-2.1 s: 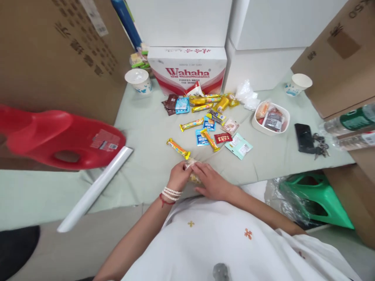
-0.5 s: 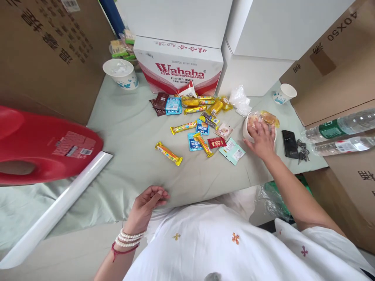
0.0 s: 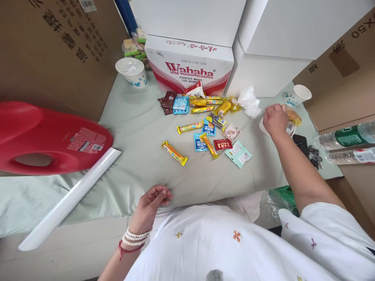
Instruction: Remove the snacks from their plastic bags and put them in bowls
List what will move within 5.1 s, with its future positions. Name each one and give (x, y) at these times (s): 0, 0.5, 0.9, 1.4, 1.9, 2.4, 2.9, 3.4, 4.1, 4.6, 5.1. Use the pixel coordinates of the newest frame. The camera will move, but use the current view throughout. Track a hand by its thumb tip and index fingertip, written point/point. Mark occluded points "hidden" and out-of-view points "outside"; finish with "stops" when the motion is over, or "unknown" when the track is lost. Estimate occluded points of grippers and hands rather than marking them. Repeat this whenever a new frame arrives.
clear plastic wrap sheet: hidden (230, 134) (216, 170) (200, 173) (200, 172) (203, 167) (195, 171) (195, 168) (190, 156) (181, 168) (167, 164)
left hand: (169, 189)/(168, 191) (170, 191)/(170, 192) (200, 169)/(196, 169) (186, 168)/(184, 168) (201, 170)/(197, 173) (198, 178)/(193, 178) (195, 176)/(197, 177) (193, 165)/(191, 168) (177, 159)/(176, 160) (174, 160)/(174, 159) unknown
right hand: (264, 112)/(262, 111) (228, 135)/(230, 138) (216, 174)/(219, 174) (215, 174)/(217, 174) (207, 180)/(206, 181) (209, 162)/(212, 165) (193, 173)/(195, 171) (202, 164)/(200, 162) (210, 160)/(208, 159) (200, 175)/(202, 160) (200, 192)/(199, 184)

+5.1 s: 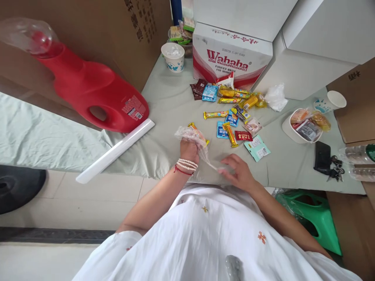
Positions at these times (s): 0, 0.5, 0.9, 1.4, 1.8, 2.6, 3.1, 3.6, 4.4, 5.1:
clear plastic wrap sheet: (195, 140) (215, 157) (216, 156) (214, 150) (209, 153) (212, 159) (212, 159) (215, 159) (238, 161) (221, 160)
right hand: (220, 170)/(220, 164) (226, 147)/(226, 149) (227, 146)/(227, 148) (226, 142)/(228, 145) (231, 145)/(234, 149) (225, 154)/(228, 150) (231, 157)/(232, 157) (240, 167)/(240, 167) (227, 182)/(222, 175) (214, 173)/(209, 161)

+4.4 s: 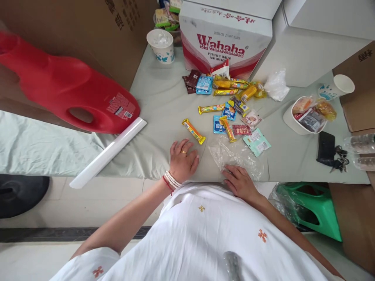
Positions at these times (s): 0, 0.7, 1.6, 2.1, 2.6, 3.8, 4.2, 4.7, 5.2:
clear plastic wrap sheet: (236, 158) (218, 158) (209, 155) (208, 158) (208, 158) (208, 158) (209, 159) (207, 155) (210, 157)
red and white snack packet: (221, 70) (221, 70) (221, 70) (217, 68) hidden (211, 155) stops
left hand: (198, 158)/(200, 155) (191, 137)/(187, 137) (193, 164)/(193, 166) (184, 175)/(198, 158) (189, 176)/(201, 156) (185, 184)/(191, 178) (183, 160)/(183, 165) (185, 150)/(183, 153) (188, 155)/(197, 146)
right hand: (226, 179)/(221, 172) (211, 172)/(205, 159) (212, 168)/(209, 158) (225, 72)/(228, 78) unknown

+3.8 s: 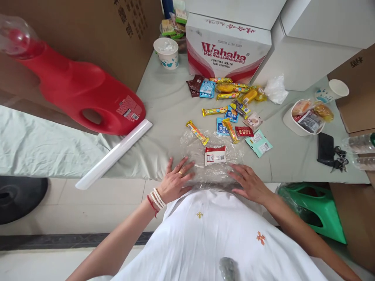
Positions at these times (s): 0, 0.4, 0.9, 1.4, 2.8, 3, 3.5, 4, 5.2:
white paper bowl of snacks: (304, 119) (304, 119) (304, 119) (304, 119) (304, 119) (304, 119) (304, 119) (304, 119) (322, 88)
clear plastic wrap sheet: (211, 164) (214, 159) (212, 155) (214, 157) (221, 158) (220, 158) (249, 151) (319, 113) (341, 81)
red and white snack packet: (215, 155) (215, 155) (215, 155) (215, 155) (219, 156) (218, 156) (247, 150) (319, 112) (341, 80)
left hand: (189, 184)/(195, 178) (188, 160)/(187, 165) (189, 150)/(188, 153) (193, 155)/(201, 146) (214, 156)/(211, 149) (215, 157)/(208, 149) (233, 170)/(233, 149) (192, 166)/(190, 159) (185, 161)/(188, 160)
right hand: (232, 187)/(227, 172) (242, 152)/(240, 154) (237, 160)/(235, 162) (214, 139)/(214, 128) (230, 156)/(229, 146) (230, 158)/(227, 154) (254, 152)/(250, 146) (322, 113)/(329, 112) (323, 104)/(329, 101)

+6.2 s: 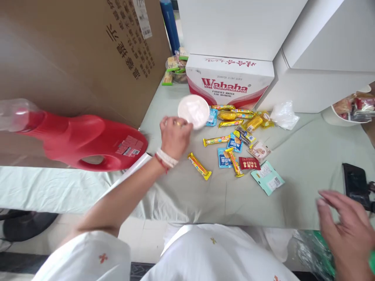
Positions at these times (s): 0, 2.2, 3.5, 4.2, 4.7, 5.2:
white paper cup with blue print: (193, 113) outside hidden hidden hidden hidden
yellow snack packet with green ends: (168, 77) (168, 77) (167, 80) (263, 135) (277, 139) (277, 139)
left hand: (189, 128)/(192, 127) (192, 187)/(193, 184) (174, 89)/(168, 86) (258, 146)/(258, 142) (175, 81)/(176, 81) (184, 75)/(184, 84)

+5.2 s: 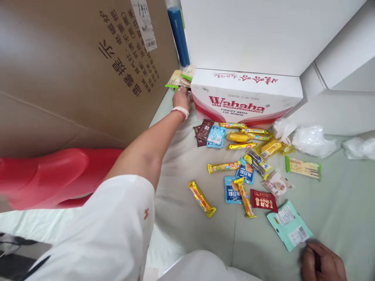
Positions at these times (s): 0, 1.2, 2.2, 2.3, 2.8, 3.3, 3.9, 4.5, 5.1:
clear bowl of green and yellow snack packets: (183, 83) (186, 152) stops
crumpled wad of plastic sheets: (360, 148) (360, 148) (326, 153) (329, 158) (357, 212) stops
clear plastic wrap sheet: hidden (340, 165) (219, 227) (222, 223) (228, 228) (234, 246) (234, 238) (221, 237) (226, 233)
left hand: (192, 90)/(191, 100) (193, 244)/(196, 236) (214, 238)/(212, 226) (218, 233)/(216, 223) (217, 233)/(214, 228) (232, 257)/(223, 240) (210, 231)/(210, 222) (203, 239)/(216, 233) (217, 248)/(215, 235)
right hand: (308, 251)/(308, 244) (325, 174)/(323, 177) (322, 165)/(335, 154) unknown

